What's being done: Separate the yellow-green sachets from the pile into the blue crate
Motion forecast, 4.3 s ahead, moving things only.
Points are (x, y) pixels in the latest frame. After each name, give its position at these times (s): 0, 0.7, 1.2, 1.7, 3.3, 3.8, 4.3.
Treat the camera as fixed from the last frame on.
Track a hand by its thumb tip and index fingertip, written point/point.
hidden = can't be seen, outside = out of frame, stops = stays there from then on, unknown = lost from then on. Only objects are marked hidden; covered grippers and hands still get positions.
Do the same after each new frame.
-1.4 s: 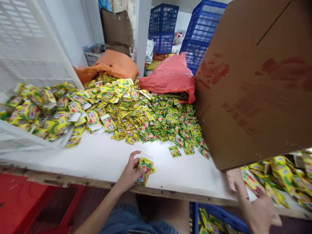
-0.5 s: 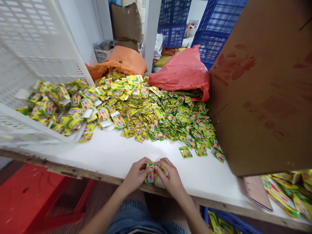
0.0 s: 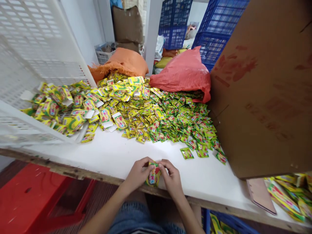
left hand: (155, 166)/(157, 165) (157, 165)/(159, 164) (154, 168)/(157, 163) (153, 168)/(149, 163) (152, 168)/(154, 166) (87, 105)/(76, 101) (136, 133)/(137, 126)

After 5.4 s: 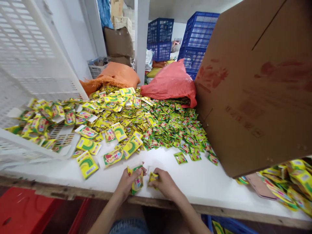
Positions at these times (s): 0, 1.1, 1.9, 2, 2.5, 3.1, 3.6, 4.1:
small yellow-green carton: (136, 179) (144, 182) (143, 182) (143, 182) (143, 183) (141, 184) (141, 185) hidden
small yellow sachet: (153, 177) (162, 178) (143, 173) hidden hidden hidden hidden hidden
left hand: (141, 168)/(142, 164) (153, 183)/(152, 180) (152, 182)/(153, 181) (153, 180)/(153, 178) (146, 179)/(145, 176) (141, 176)/(144, 174) (142, 179)/(144, 177) (135, 148)/(133, 136)
right hand: (153, 179)/(155, 174) (160, 180)/(159, 177) (150, 174)/(146, 173) (152, 175)/(147, 173) (151, 176)/(147, 175) (147, 178)/(143, 175) (146, 179)/(142, 177) (207, 198)/(206, 190)

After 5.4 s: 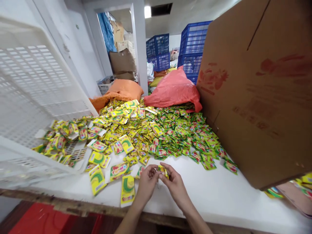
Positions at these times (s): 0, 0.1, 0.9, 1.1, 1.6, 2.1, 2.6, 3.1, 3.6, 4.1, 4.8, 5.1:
small yellow-green carton: (141, 172) (141, 172) (141, 172) (141, 172) (151, 186) (157, 198) (157, 198) (156, 197) (153, 197) (155, 192) (151, 194) (151, 196)
bunch of yellow-green sachets: hidden hidden (153, 151) (155, 153) (170, 171) (172, 172) (176, 167) (166, 179) (159, 180) (163, 179) hidden hidden
left hand: (160, 172)/(160, 168) (160, 173)/(160, 170) (141, 180)/(135, 173) (145, 175)/(144, 173) (155, 178)/(149, 166) (161, 187)/(156, 177) (169, 196)/(167, 193) (169, 199)/(168, 198) (168, 200)/(169, 200) (169, 203)/(169, 196) (164, 193)/(159, 179) (158, 191)/(158, 187)
right hand: (160, 174)/(160, 164) (161, 173)/(161, 169) (151, 154)/(152, 148) (154, 157)/(155, 151) (169, 172)/(172, 165) (175, 178)/(170, 170) (178, 169)/(180, 166) (168, 182)/(164, 180) (160, 181)/(156, 179) (163, 182)/(161, 176) (168, 190)/(167, 184) (165, 190)/(161, 188)

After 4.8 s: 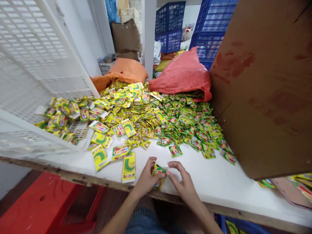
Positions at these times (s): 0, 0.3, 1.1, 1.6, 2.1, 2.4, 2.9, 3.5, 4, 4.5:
small yellow-green carton: (158, 177) (158, 178) (156, 179) (164, 183) hidden hidden hidden hidden hidden hidden
small yellow-green carton: (121, 151) (121, 151) (121, 151) (121, 151) (125, 151) (153, 165) (143, 171) (146, 171) (147, 173) (162, 174)
bunch of yellow-green sachets: hidden hidden hidden hidden hidden hidden (145, 144) (176, 151) (177, 156) (164, 160)
left hand: (165, 174)/(160, 162) (159, 173)/(159, 169) (156, 170)/(159, 169) (150, 172)/(152, 162) (125, 158)/(125, 147) (150, 172)/(148, 151) (146, 165)/(146, 160) (150, 166)/(150, 161) (154, 168)/(154, 164) (171, 177)/(170, 175)
right hand: (169, 172)/(167, 167) (166, 172)/(162, 170) (162, 172)/(160, 169) (175, 176)/(170, 173) (193, 189)/(191, 180) (160, 168)/(158, 165) (148, 145)/(149, 144) (176, 149)/(177, 150) (181, 157)/(176, 152) (169, 163)/(167, 158)

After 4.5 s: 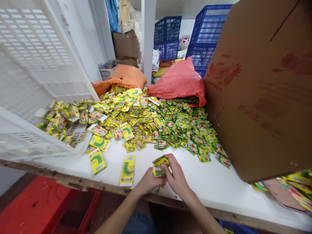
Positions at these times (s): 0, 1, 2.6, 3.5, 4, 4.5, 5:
small yellow-green carton: (128, 170) (128, 170) (128, 170) (126, 167) (124, 169) (115, 171) (130, 175)
bunch of yellow-green sachets: hidden hidden hidden hidden (140, 144) (164, 142) (159, 145)
left hand: (167, 179)/(166, 178) (169, 183)/(168, 179) (154, 171)/(156, 171) (124, 174)/(138, 164) (133, 171)/(133, 157) (122, 162)/(132, 161) (144, 163)/(145, 160)
right hand: (165, 165)/(163, 160) (161, 168)/(162, 168) (159, 173)/(156, 172) unknown

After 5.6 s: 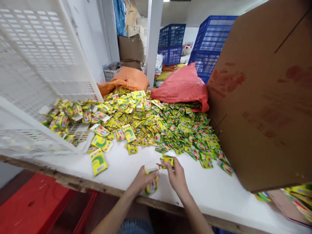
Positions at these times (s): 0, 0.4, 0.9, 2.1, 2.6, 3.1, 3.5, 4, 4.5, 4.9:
small yellow-green carton: (129, 133) (129, 133) (129, 133) (129, 133) (129, 133) (129, 133) (128, 133) (125, 143) (135, 162) (134, 165)
bunch of yellow-green sachets: (167, 162) (158, 171) hidden hidden hidden hidden hidden hidden hidden hidden
bunch of yellow-green sachets: hidden hidden hidden hidden hidden hidden hidden (154, 141) (157, 159) (153, 158)
left hand: (160, 173)/(160, 168) (164, 185)/(164, 177) (163, 182)/(161, 177) (154, 176)/(154, 169) (155, 173)/(157, 173) (155, 179)/(158, 177) (132, 134)/(124, 128) (124, 144)/(125, 141) (132, 159)/(136, 154) (132, 163)/(135, 155)
right hand: (165, 162)/(164, 159) (162, 173)/(159, 174) (159, 176)/(156, 178) (162, 175)/(159, 170) (160, 175)/(158, 175) (160, 179)/(157, 178) unknown

